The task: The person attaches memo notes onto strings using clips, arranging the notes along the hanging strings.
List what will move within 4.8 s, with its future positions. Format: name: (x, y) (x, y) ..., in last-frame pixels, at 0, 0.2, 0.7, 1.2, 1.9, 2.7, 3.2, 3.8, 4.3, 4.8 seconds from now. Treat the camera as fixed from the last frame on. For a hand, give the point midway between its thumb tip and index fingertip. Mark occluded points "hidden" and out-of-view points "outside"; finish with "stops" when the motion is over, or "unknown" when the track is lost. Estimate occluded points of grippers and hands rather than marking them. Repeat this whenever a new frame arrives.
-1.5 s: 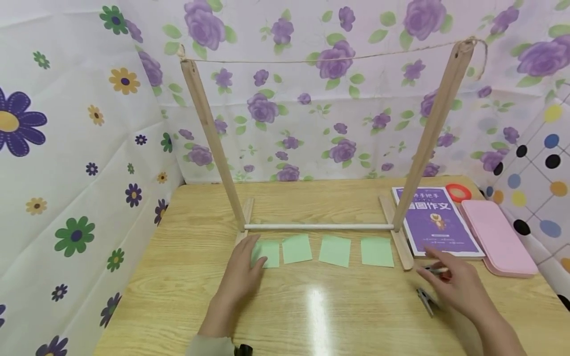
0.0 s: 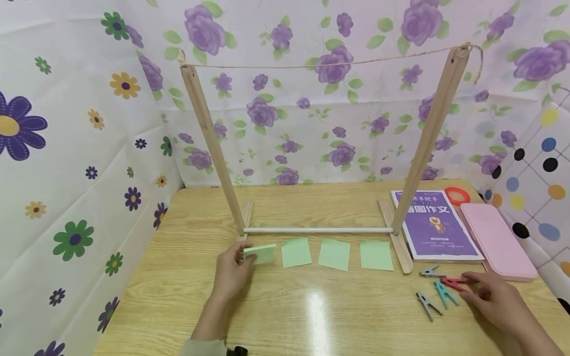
green memo note: (260, 253) (261, 253) (252, 246) (252, 242) (257, 233) (254, 205) (254, 172) (242, 149) (233, 130) (230, 125)
red clothespin: (454, 283) (450, 279) (452, 278) (449, 267) (420, 238) (372, 201) (334, 152) (290, 98) (252, 58) (233, 47)
left hand: (253, 249) (252, 248) (246, 244) (246, 242) (248, 235) (244, 206) (241, 178) (226, 157) (218, 143) (214, 137)
right hand: (452, 281) (446, 277) (447, 270) (444, 259) (421, 236) (373, 195) (338, 149) (296, 93) (256, 53) (232, 38)

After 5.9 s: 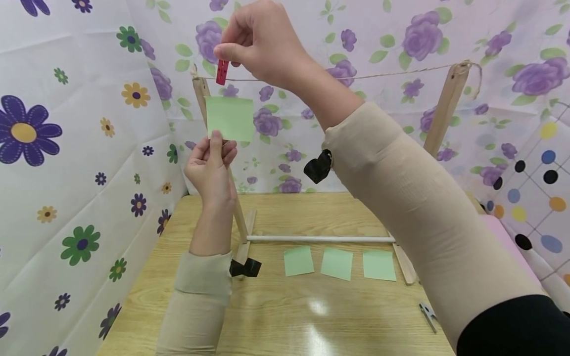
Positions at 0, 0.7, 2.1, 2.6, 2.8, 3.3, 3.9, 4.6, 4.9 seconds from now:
red clothespin: (223, 68) (222, 77) (223, 81) (224, 85) (223, 85) (221, 83) (222, 88) stops
left hand: (217, 134) (213, 131) (213, 129) (213, 130) (213, 130) (213, 130) (217, 134) (222, 139) (226, 146)
right hand: (219, 56) (216, 63) (217, 73) (215, 75) (215, 76) (212, 78) (227, 57) (296, 164) (321, 197)

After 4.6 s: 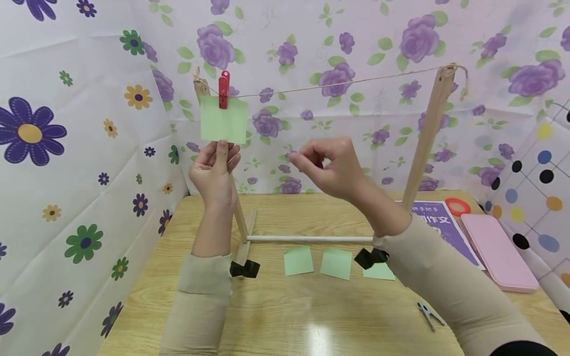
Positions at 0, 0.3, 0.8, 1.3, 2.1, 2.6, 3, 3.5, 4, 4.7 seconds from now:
green memo note: (298, 261) (298, 261) (298, 261) (298, 261) (298, 261) (300, 260) (298, 260) (298, 262) (295, 258) (290, 198)
grey clothespin: (429, 314) (429, 314) (429, 314) (429, 314) (429, 314) (430, 312) (425, 314) (418, 284) (416, 261) (394, 230)
left hand: (222, 140) (226, 146) (261, 199) (273, 239) (287, 255) (287, 258) (286, 261) (285, 265) (285, 258) (281, 206)
right hand: (294, 164) (319, 196) (368, 219) (404, 239) (418, 285) (419, 317) (420, 320) (417, 280) (418, 256) (398, 222)

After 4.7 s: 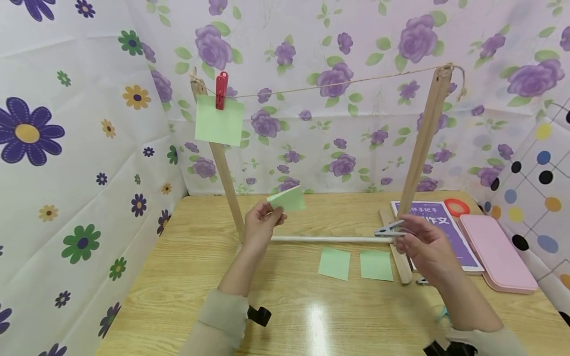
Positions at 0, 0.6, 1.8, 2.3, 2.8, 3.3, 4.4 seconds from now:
green memo note: (288, 199) (286, 172) (282, 144) (283, 137) (282, 133) (280, 129) (279, 123)
grey clothespin: (390, 230) (367, 190) (315, 86) (290, 83) (284, 87) (281, 93) (279, 99)
left hand: (279, 206) (276, 180) (270, 156) (273, 151) (271, 149) (269, 146) (268, 143)
right hand: (395, 223) (372, 188) (317, 84) (287, 73) (279, 76) (274, 81) (270, 89)

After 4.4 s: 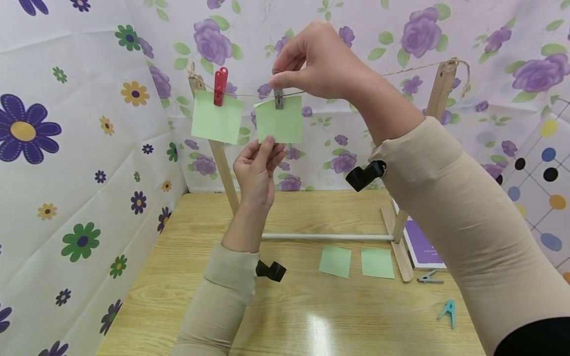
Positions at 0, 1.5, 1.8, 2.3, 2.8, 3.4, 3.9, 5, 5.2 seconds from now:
teal clothespin: (448, 312) (448, 312) (448, 312) (448, 312) (448, 312) (448, 312) (453, 315) (447, 298) (444, 285)
left hand: (268, 140) (272, 150) (281, 165) (299, 206) (318, 248) (319, 256) (317, 271) (312, 265) (311, 265)
right hand: (270, 85) (334, 181) (351, 207) (383, 229) (412, 246) (427, 273) (430, 295) (429, 295) (429, 282)

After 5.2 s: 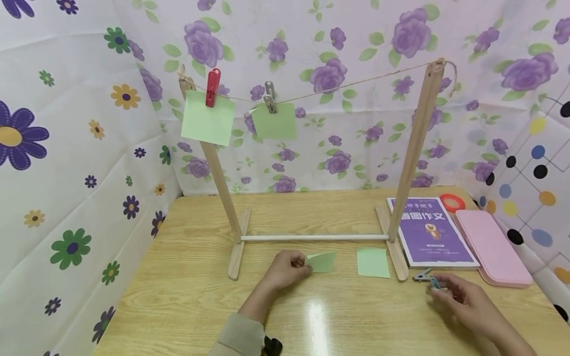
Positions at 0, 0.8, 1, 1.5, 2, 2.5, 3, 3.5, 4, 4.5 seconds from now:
green memo note: (322, 262) (321, 264) (322, 265) (322, 266) (322, 267) (323, 267) (320, 261) (313, 226) (319, 191) (332, 165)
teal clothespin: (436, 284) (429, 279) (428, 273) (419, 292) (402, 297) (396, 296) (393, 280) (391, 245) (384, 208) (375, 162)
left hand: (306, 266) (307, 267) (306, 267) (306, 268) (307, 267) (307, 268) (307, 262) (302, 229) (306, 197) (314, 176)
right hand: (424, 281) (424, 268) (424, 265) (410, 280) (390, 293) (376, 291) (379, 277) (383, 246) (380, 208) (375, 162)

